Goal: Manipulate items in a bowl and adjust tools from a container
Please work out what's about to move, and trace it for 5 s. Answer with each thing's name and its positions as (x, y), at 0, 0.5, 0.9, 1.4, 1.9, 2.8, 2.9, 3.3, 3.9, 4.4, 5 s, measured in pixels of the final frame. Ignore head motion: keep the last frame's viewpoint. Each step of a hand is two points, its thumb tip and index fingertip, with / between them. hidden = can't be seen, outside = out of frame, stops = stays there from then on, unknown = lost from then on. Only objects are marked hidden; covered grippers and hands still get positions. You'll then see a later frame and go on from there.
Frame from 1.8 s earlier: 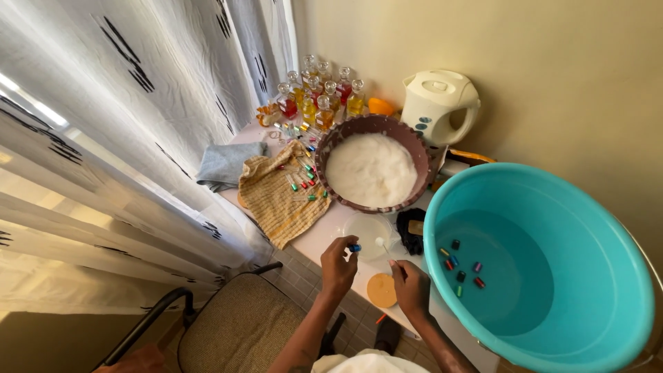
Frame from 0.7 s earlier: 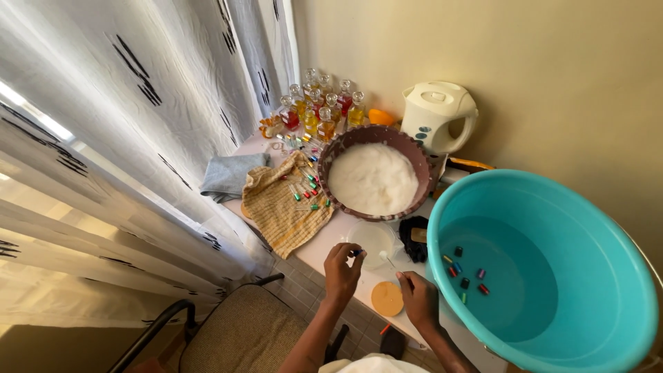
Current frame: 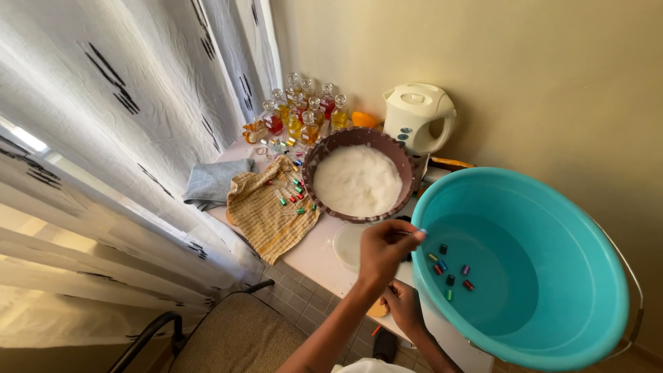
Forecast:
small blue metallic cap: (385, 260) (478, 267) (444, 245) (444, 245) (444, 245) (444, 245) (444, 245) (444, 245) hidden hidden hidden
thin wire brush with white tip: (377, 270) (375, 271) (382, 270) (384, 271) (383, 269) (387, 269) (386, 268) (385, 272) (380, 254) (375, 249) (375, 255)
left hand: (425, 233)/(419, 233) (480, 244)/(480, 233) (383, 219)/(384, 216) (365, 256)/(363, 252) (367, 256)/(362, 247) (357, 248)/(360, 247) (360, 246)/(356, 243) (358, 248)/(358, 244) (361, 245)/(360, 233) (361, 247)/(361, 238) (353, 248)/(363, 240)
right hand: (380, 287)/(385, 301) (393, 286)/(396, 299) (389, 279)/(385, 292) (386, 279)/(385, 291) (386, 277)/(384, 289) (388, 278)/(389, 292) (389, 278)/(388, 290) (389, 282)/(387, 293) (390, 260)/(383, 273) (383, 254)/(380, 268) (382, 259)/(381, 276)

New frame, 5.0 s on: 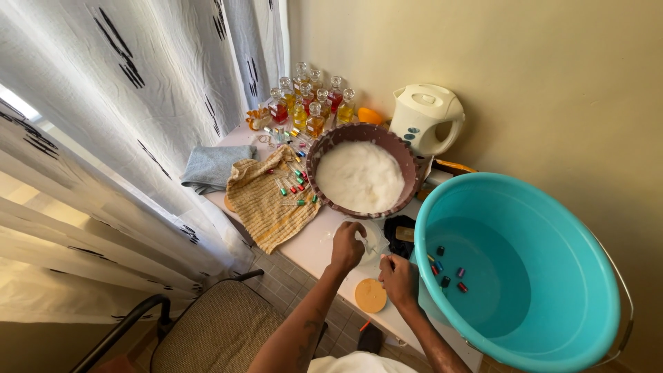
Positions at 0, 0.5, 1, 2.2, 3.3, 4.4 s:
left hand: (353, 244)/(363, 237) (365, 232)/(357, 225) (358, 237)/(356, 230) (374, 235)/(370, 227) (363, 230)/(362, 233) (363, 242)/(360, 236)
right hand: (383, 256)/(381, 274) (386, 258)/(383, 272) (382, 266)/(374, 252) (381, 254)/(383, 253) (375, 253)/(379, 249) (385, 251)/(386, 250)

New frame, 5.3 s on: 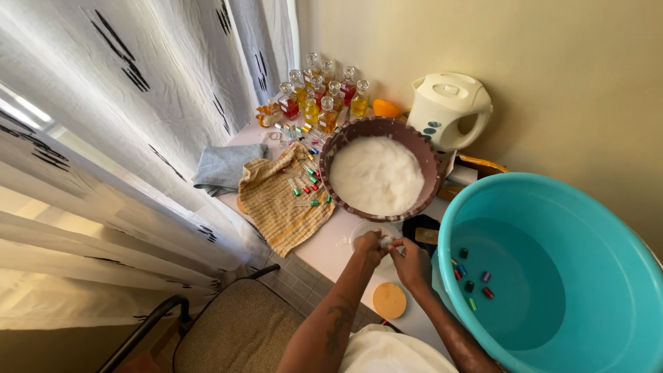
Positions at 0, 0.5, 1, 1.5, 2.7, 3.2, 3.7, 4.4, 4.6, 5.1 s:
thin wire brush with white tip: (388, 242) (390, 248) (388, 246) (389, 246) (396, 237) (402, 238) (398, 243) (397, 244) (394, 244) (391, 245)
left hand: (379, 229)/(381, 235) (378, 234)/(383, 237) (376, 234)/(381, 239) (375, 236)/(384, 241) (385, 225)/(384, 235) (379, 238)/(378, 225) (381, 251)/(383, 241) (373, 233)/(376, 227) stops
right hand: (391, 247)/(390, 247) (395, 250)/(391, 249) (395, 249)/(390, 248) (395, 249)/(390, 248) (405, 246)/(402, 240) (409, 249)/(402, 248) (404, 251)/(399, 251) (403, 254)/(398, 252) (397, 257)/(395, 252) (393, 257)/(391, 254)

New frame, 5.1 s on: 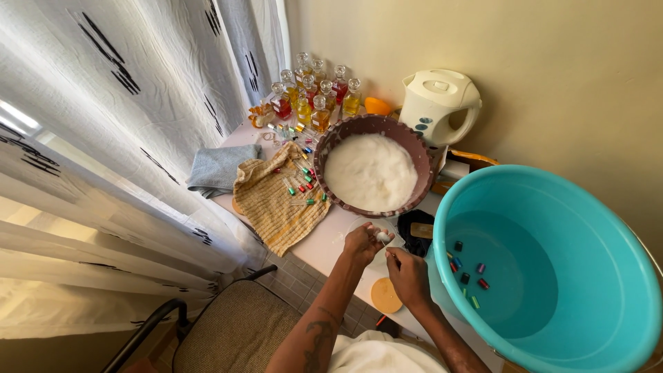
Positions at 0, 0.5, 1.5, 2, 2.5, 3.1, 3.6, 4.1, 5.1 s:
thin wire brush with white tip: (385, 243) (385, 244) (384, 241) (395, 244) (389, 249) (396, 242) (395, 273) (386, 247) hidden
small clear glass bottle: (377, 235) (378, 236) (377, 233) hidden hidden (364, 242) (370, 237) (377, 238) (371, 240)
left hand: (372, 230)/(370, 225) (373, 228)/(369, 219) (370, 223)/(366, 217) (374, 223)/(362, 221) (373, 236)/(371, 234) (365, 232)/(374, 239) (367, 230)/(384, 234) (370, 220)/(369, 227) (372, 244)/(370, 233)
right hand: (388, 255)/(386, 253) (390, 250)/(385, 250) (389, 250)/(384, 249) (401, 251)/(395, 249) (395, 257)/(389, 255) (392, 254)/(393, 248) (387, 279)/(390, 280) (383, 249)/(395, 233) (375, 248)/(376, 247)

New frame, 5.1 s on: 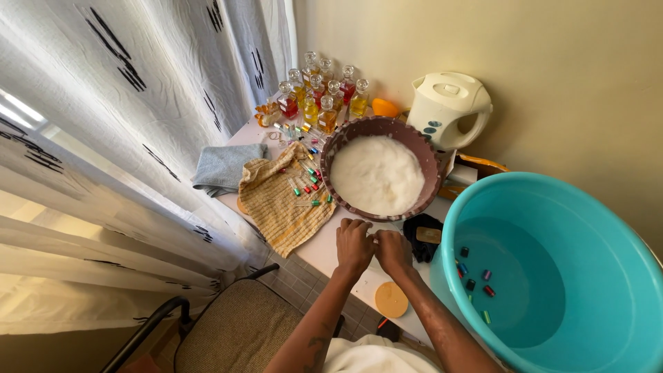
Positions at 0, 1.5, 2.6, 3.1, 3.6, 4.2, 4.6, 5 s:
left hand: (373, 238)/(371, 227) (380, 245)/(378, 236) (371, 256)/(366, 241) (372, 254)/(362, 232) (373, 254)/(364, 232) (380, 245)/(369, 241) (372, 245)/(367, 242) (375, 250)/(370, 240)
right hand: (376, 242)/(377, 241) (388, 221)/(380, 228) (374, 242)/(374, 233) (369, 241)/(375, 227) (370, 237)/(376, 226) (379, 231)/(384, 218) (371, 243)/(386, 218) (371, 242)/(386, 219)

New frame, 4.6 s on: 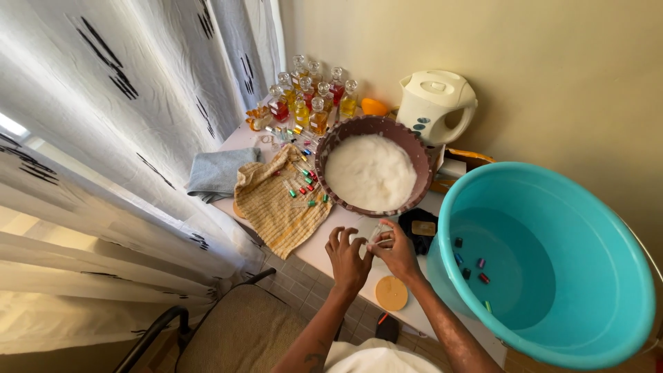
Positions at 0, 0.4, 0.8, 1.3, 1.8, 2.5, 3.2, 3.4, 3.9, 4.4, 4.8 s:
small clear glass bottle: (378, 234) (381, 235) (394, 235) (389, 239) (394, 247) (516, 179) (530, 137) (496, 159) (555, 97) (516, 142) (497, 180)
left hand: (369, 248)/(364, 245) (373, 253)/(367, 243) (383, 258)/(379, 241) (390, 244)/(387, 243) (377, 228)/(391, 237) (416, 237)/(408, 240) (412, 271)/(387, 214) (411, 266)/(385, 217) (409, 266)/(387, 221) stops
right hand: (369, 246)/(382, 220) (368, 246)/(382, 222) (384, 241)/(398, 218) (389, 251)/(385, 227) (385, 265)/(398, 226) (492, 196)/(537, 150) (501, 160)/(551, 109) (475, 184)/(517, 133) (520, 121)/(590, 63) (489, 160)/(534, 119) (474, 194)/(519, 159)

